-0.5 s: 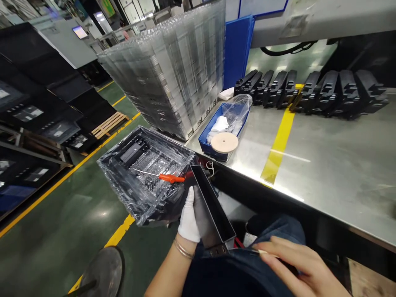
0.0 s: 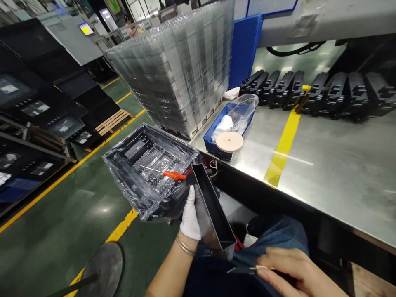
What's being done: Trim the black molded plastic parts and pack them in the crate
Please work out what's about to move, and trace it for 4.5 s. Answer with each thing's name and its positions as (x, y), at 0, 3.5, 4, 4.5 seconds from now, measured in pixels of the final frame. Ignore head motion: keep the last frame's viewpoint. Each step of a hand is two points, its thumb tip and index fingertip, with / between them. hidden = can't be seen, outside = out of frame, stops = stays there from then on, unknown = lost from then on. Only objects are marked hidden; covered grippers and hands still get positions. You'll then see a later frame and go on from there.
black molded plastic housing: (212, 208) hidden (220, 235) hidden
metal trimming knife: (254, 269) (251, 240) (264, 216) (248, 207)
right hand: (257, 265)/(259, 278) (267, 248)/(255, 242) (278, 235)/(264, 222) (259, 221)/(246, 211)

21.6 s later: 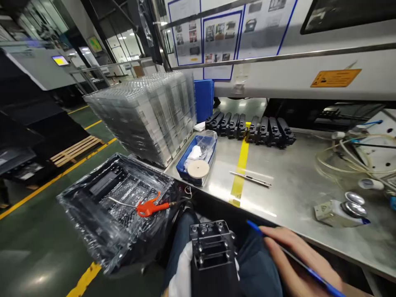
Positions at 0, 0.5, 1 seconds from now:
black molded plastic housing: (213, 260) (210, 270) (208, 267)
blue pen-shaped deburring tool: (294, 257) (250, 262) (244, 261)
left hand: (192, 246)/(205, 248) (193, 252)/(204, 248) (196, 243)/(212, 240)
right hand: (268, 242)/(262, 232) (229, 246)/(219, 238) (227, 253)/(219, 248)

